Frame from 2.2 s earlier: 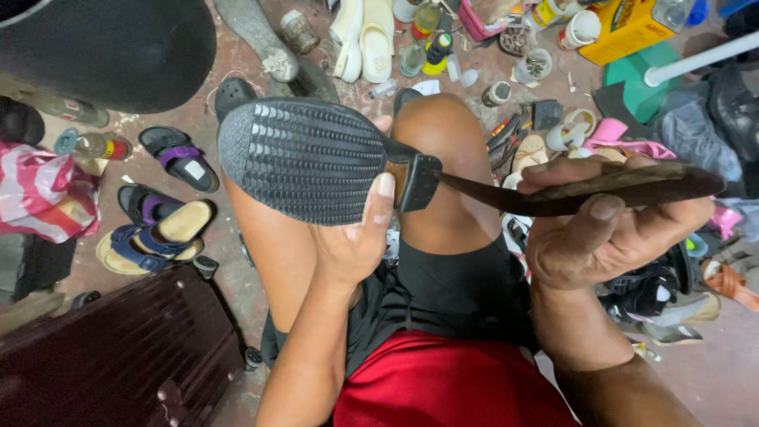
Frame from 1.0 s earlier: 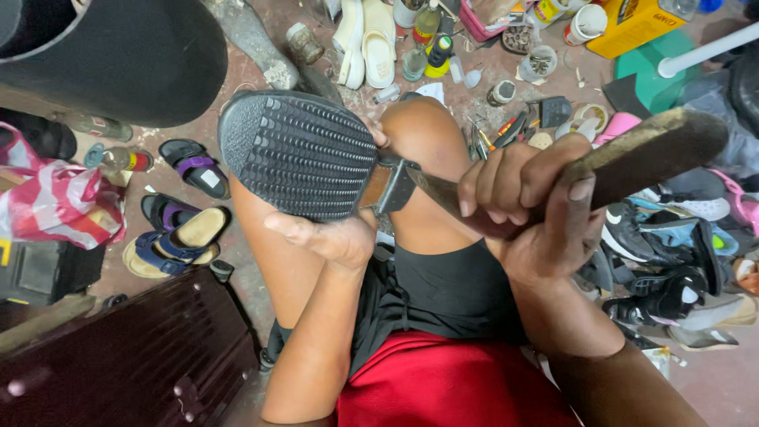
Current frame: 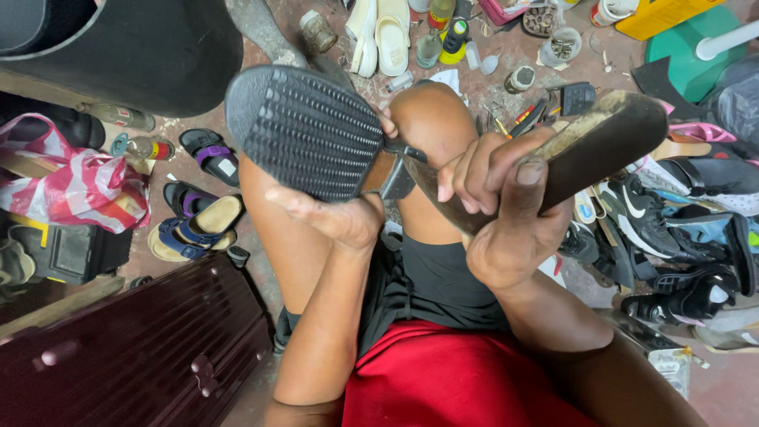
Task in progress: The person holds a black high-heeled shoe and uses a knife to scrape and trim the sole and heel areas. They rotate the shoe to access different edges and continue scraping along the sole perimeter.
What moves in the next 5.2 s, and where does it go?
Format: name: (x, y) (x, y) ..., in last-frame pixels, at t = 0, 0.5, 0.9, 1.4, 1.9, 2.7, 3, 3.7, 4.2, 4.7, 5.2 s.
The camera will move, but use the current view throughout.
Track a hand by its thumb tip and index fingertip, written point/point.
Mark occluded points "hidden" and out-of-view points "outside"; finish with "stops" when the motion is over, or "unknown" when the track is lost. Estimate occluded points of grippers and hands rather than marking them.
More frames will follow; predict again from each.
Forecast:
black high-heeled shoe: (318, 138) (321, 132) (313, 134) (301, 135) (309, 142) (307, 141) (302, 140) (302, 149) (308, 149) stops
long curved steel knife: (543, 164) (555, 168) (556, 168) (529, 157) (552, 184) (548, 172) (549, 174) (543, 162) (556, 159) (552, 153) (560, 163)
left hand: (267, 203)/(296, 111) (273, 194)/(302, 104) (262, 197)/(310, 104) (244, 199)/(300, 105) (258, 203)/(305, 109) (257, 203)/(305, 112) (255, 205)/(298, 108) (258, 217)/(305, 99) (264, 196)/(295, 97) (250, 187)/(304, 93) (254, 191)/(312, 97)
right hand: (537, 165)/(492, 188) (548, 163)/(505, 180) (545, 166)/(501, 184) (524, 155)/(486, 173) (547, 179)/(502, 192) (560, 162)/(514, 181) (560, 165)/(513, 186) (562, 153)/(516, 173) (580, 143)/(530, 172) (581, 135)/(526, 166) (586, 152)/(533, 173)

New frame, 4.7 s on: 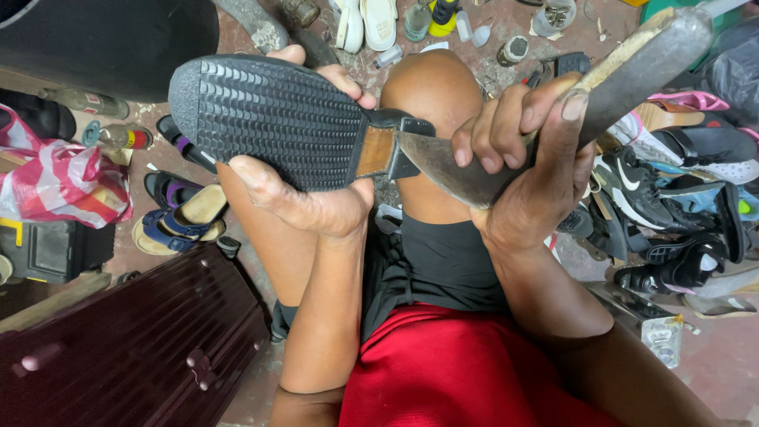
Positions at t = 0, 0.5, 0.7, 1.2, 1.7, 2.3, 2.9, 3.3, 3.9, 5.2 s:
black high-heeled shoe: (291, 125) (294, 129) (289, 129) (290, 138) (289, 140) (292, 143) (290, 144) (288, 145) (287, 148) (286, 161)
long curved steel knife: (555, 123) (564, 133) (557, 135) (558, 144) (555, 149) (559, 157) (558, 157) (555, 162) (553, 164) (548, 168)
left hand: (230, 172)/(284, 66) (236, 176)/(293, 71) (229, 175)/(290, 73) (229, 182)/(286, 77) (226, 186)/(282, 79) (232, 193)/(281, 84) (234, 199)/(282, 86) (231, 199)/(268, 89) (231, 202)/(269, 92) (251, 211)/(281, 108)
right hand: (586, 102)/(526, 139) (592, 121)/(534, 146) (581, 120)/(525, 148) (576, 131)/(523, 154) (572, 138)/(520, 160) (573, 149)/(523, 166) (574, 152)/(523, 170) (570, 155)/(518, 172) (567, 157)/(515, 174) (563, 163)/(514, 178)

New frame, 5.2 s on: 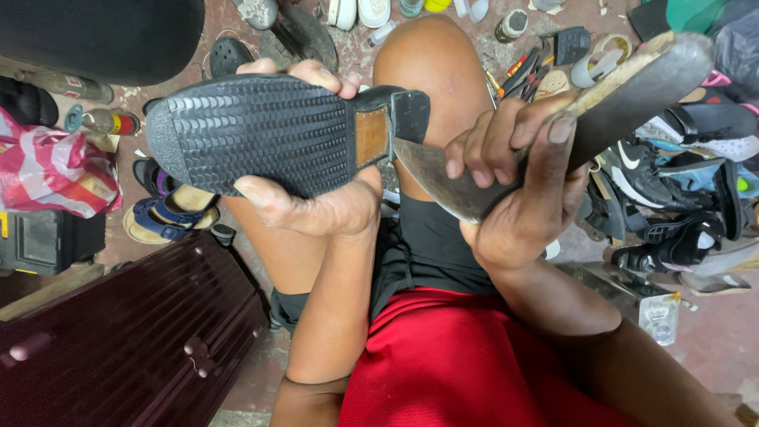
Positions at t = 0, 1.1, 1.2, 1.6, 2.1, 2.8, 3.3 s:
long curved steel knife: (555, 135) (548, 145) (557, 150) (546, 148) (556, 158) (545, 172) (539, 175)
left hand: (243, 188)/(271, 79) (230, 186)/(264, 81) (236, 187)/(265, 82) (228, 191)/(268, 92) (236, 193)/(264, 83) (243, 193)/(273, 91) (233, 192)/(267, 88)
right hand: (571, 129)/(519, 148) (561, 135)/(511, 156) (565, 143)/(514, 159) (550, 145)/(507, 159) (549, 159)/(509, 173) (533, 168)/(498, 176) (533, 174)/(497, 179)

